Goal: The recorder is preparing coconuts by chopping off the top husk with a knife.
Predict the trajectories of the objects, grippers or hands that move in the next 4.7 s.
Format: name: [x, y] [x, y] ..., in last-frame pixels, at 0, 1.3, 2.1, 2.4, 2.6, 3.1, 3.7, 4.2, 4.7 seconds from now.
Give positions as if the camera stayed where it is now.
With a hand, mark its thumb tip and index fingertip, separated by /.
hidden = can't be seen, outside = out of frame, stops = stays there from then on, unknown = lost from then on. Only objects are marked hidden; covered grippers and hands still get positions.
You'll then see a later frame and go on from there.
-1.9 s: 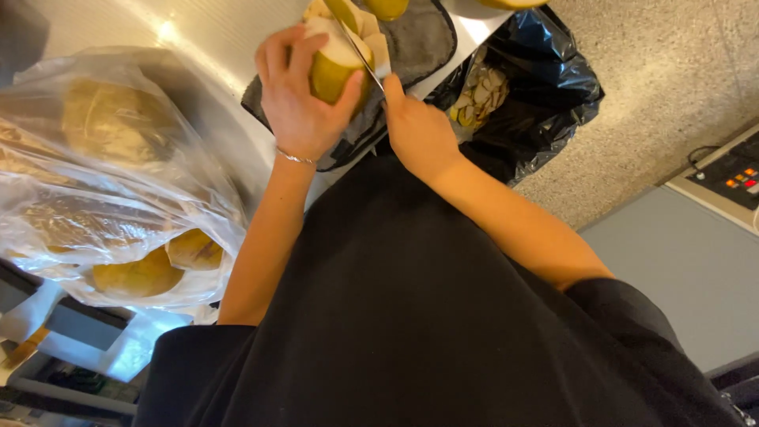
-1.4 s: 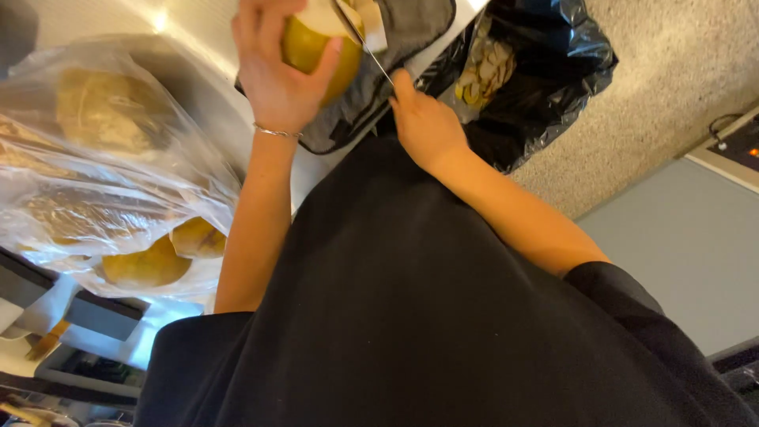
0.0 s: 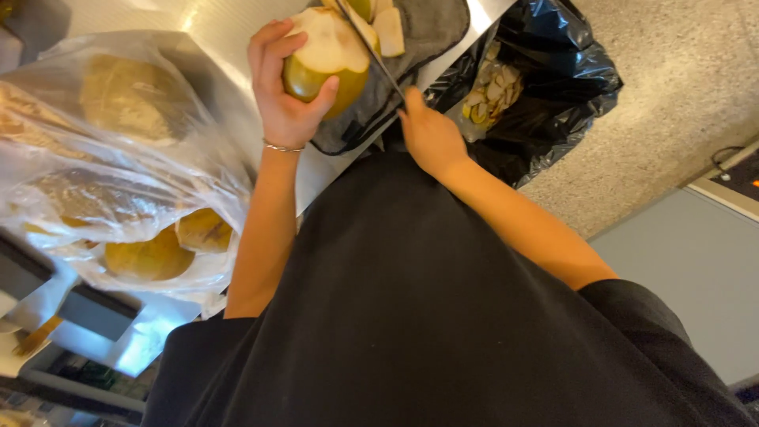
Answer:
long kitchen knife with black handle: [378, 62] [387, 1] [377, 34] [368, 32] [344, 44] [341, 58] [361, 69] [363, 52] [385, 51]
green coconut with trimmed white top: [325, 62] [320, 70] [325, 81] [324, 77] [324, 70] [326, 75] [330, 74] [336, 71] [316, 99]
bunch of pale husk slices: [382, 24] [361, 21] [320, 13] [320, 13] [320, 13] [320, 13] [320, 13] [320, 13] [367, 5]
left hand: [333, 77]/[303, 42] [350, 108]/[277, 63] [345, 118]/[276, 63] [335, 97]/[286, 62] [347, 85]/[293, 50] [348, 81]/[300, 48] [348, 76]/[298, 46] [358, 77]/[313, 41] [337, 128]/[276, 92]
right hand: [403, 118]/[414, 98] [392, 76]/[395, 51] [390, 90]/[380, 69] [400, 105]/[410, 91] [385, 104]/[393, 89] [379, 105]/[388, 95] [401, 116]/[403, 98] [388, 97]/[390, 77] [413, 116]/[422, 99]

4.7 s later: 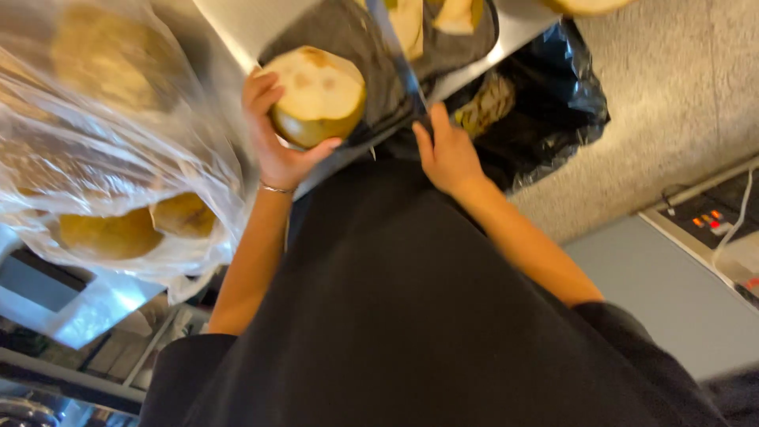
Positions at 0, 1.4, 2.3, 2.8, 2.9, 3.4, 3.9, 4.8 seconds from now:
long kitchen knife with black handle: [398, 62] outside outside outside outside outside [631, 114] outside
green coconut with trimmed white top: [315, 97] outside outside stops
gray towel with black trim: [382, 65] [382, 65] [382, 65] [382, 65] [382, 65] [382, 65] [382, 65] [311, 73]
bunch of pale husk slices: [406, 24] [361, 16] outside [375, 26] [381, 26] [381, 42] [494, 127] [451, 139]
green-skinned husk chunk: [458, 14] [458, 14] [420, 7] outside outside outside [567, 157] hidden
left hand: [340, 138]/[279, 90] [225, 51]/[182, 36] [389, 39]/outside [355, 50]/[343, 1] [357, 57]/[352, 2] [370, 65]/[368, 30] [516, 165]/[526, 98] [315, 114]/[277, 71]
right hand: [418, 134]/[429, 119] [271, 6]/outside [411, 28]/outside outside outside [394, 17]/outside [542, 171]/[604, 152] [400, 73]/[404, 60]

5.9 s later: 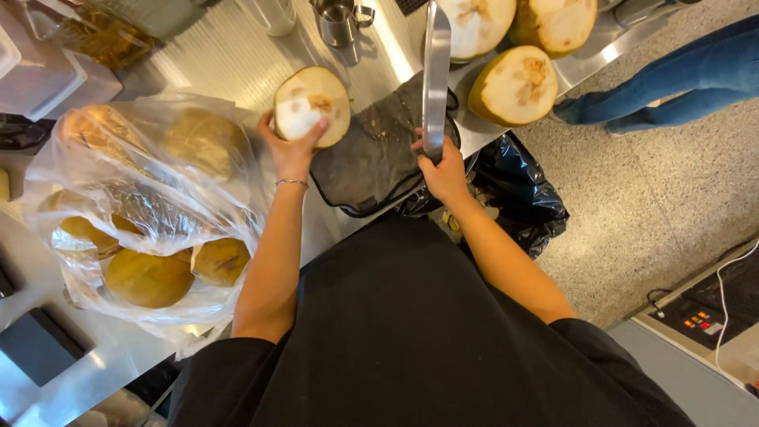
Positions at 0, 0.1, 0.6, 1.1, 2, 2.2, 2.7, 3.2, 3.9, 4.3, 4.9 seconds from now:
long kitchen knife with black handle: [435, 93] [431, 89] [427, 96] [462, 104] [371, 131] [359, 130] [238, 203] [254, 220] [378, 152] [349, 160] [348, 166]
green coconut with trimmed white top: [312, 108] [318, 109] [361, 84] [391, 71] [408, 72] stops
yellow-green coconut with brown mark: [221, 261] [221, 261] [221, 261] [221, 261] [221, 261] [221, 261] [234, 252] [178, 290] [292, 204] stops
gray towel with black trim: [374, 148] [374, 148] [374, 148] [374, 148] [334, 182] [308, 183] stops
left hand: [323, 122]/[274, 108] [332, 126]/[282, 98] [350, 91]/[322, 79] [373, 76]/[342, 61] [343, 224]/[296, 185] [337, 263]/[330, 237] [246, 265]/[212, 253] [218, 311]/[140, 288] [244, 209]/[296, 189] [272, 213]/[281, 208] [322, 225]/[271, 184]
right hand: [423, 159]/[416, 147] [422, 157]/[415, 140] [424, 163]/[420, 157] [440, 170]/[437, 137] [372, 183]/[358, 153] [346, 187]/[348, 182] [254, 251]/[252, 231] [252, 262]/[251, 261] [389, 214]/[385, 210] [371, 215]/[365, 208] [368, 217]/[368, 205]

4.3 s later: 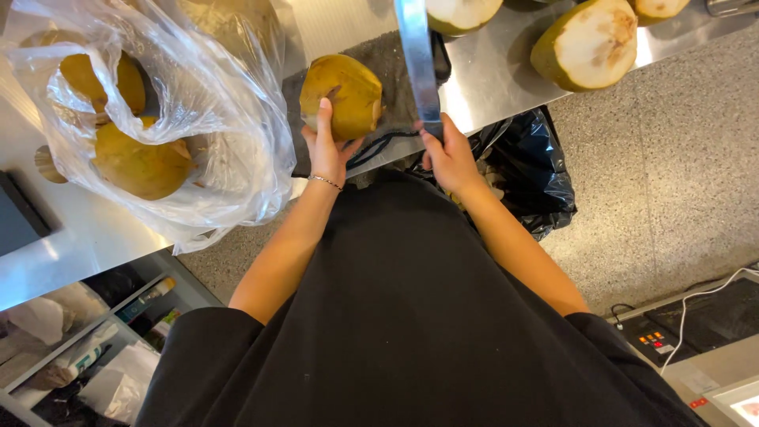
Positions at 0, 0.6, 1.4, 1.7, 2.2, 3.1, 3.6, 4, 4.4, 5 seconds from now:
long kitchen knife with black handle: [420, 65] [417, 72] [383, 82] [385, 82] [375, 80] [379, 91] [379, 88] [377, 87] [386, 94] [383, 99]
yellow-green coconut with brown mark: [340, 97] [349, 96] [345, 88] [348, 97] [352, 92] [352, 92] [351, 85] stops
left hand: [319, 103]/[322, 106] [373, 131]/[331, 66] [353, 120]/[319, 56] [355, 115]/[326, 53] [371, 112]/[347, 74] [374, 111]/[353, 78] stops
right hand: [424, 135]/[419, 127] [422, 137]/[423, 125] [403, 147]/[411, 132] [409, 146]/[417, 128] [400, 137]/[406, 124] [409, 160]/[415, 146] [405, 147]/[412, 136] [404, 148]/[412, 135] [410, 148]/[416, 134] [401, 150]/[409, 135]

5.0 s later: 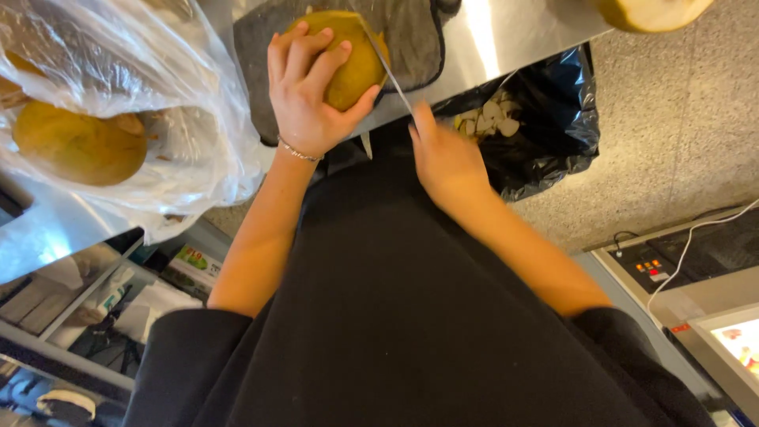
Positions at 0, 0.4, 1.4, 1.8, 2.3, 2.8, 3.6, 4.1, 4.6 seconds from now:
long kitchen knife with black handle: [388, 69] [387, 65] [376, 41] [377, 43] [364, 45] [419, 37] [364, 42] [366, 43] [373, 56]
yellow-green coconut with brown mark: [340, 59] [341, 59] [348, 61] [344, 52] [335, 70] [334, 73] [340, 67] [335, 66] [337, 61]
left hand: [369, 91]/[343, 52] [369, 89]/[345, 50] [365, 84]/[340, 44] [363, 85]/[335, 45] [359, 91]/[330, 53] [346, 109]/[305, 61] [369, 92]/[338, 49] stops
right hand: [411, 134]/[420, 115] [416, 147]/[424, 120] [399, 110]/[406, 90] [401, 116]/[409, 101] [399, 123]/[406, 100] [433, 116]/[443, 109] [399, 121]/[406, 103] [400, 126]/[408, 111] [407, 133]/[415, 115]

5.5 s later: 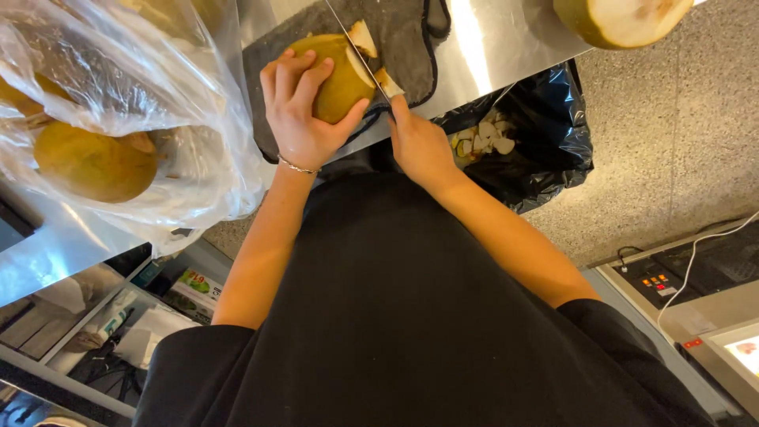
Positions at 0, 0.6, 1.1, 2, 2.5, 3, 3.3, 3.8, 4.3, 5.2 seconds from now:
long kitchen knife with black handle: [362, 59] [383, 51] [381, 61] [321, 26] [363, 33] [373, 25] [357, 36] [328, 55] [323, 65] [335, 63]
yellow-green coconut with brown mark: [331, 78] [323, 77] [310, 97] [290, 104] [314, 91] [312, 58] [297, 87] [301, 79] [298, 83] [299, 74]
orange-brown husk cap piece: [362, 38] [364, 26] [388, 1] stops
left hand: [359, 100]/[326, 66] [347, 120]/[305, 48] [333, 137]/[290, 83] [306, 136]/[263, 73] [302, 67]/[285, 35] [338, 111]/[293, 18] [319, 134]/[268, 47] [335, 122]/[293, 50] [330, 122]/[296, 54] [330, 120]/[303, 51]
right hand: [388, 122]/[395, 102] [416, 132]/[422, 114] [414, 128]/[423, 114] [334, 113]/[334, 69] [341, 140]/[375, 62] [365, 104]/[378, 63] [368, 123]/[367, 89] [360, 130]/[366, 107] [364, 143]/[370, 126] [361, 125]/[366, 108]

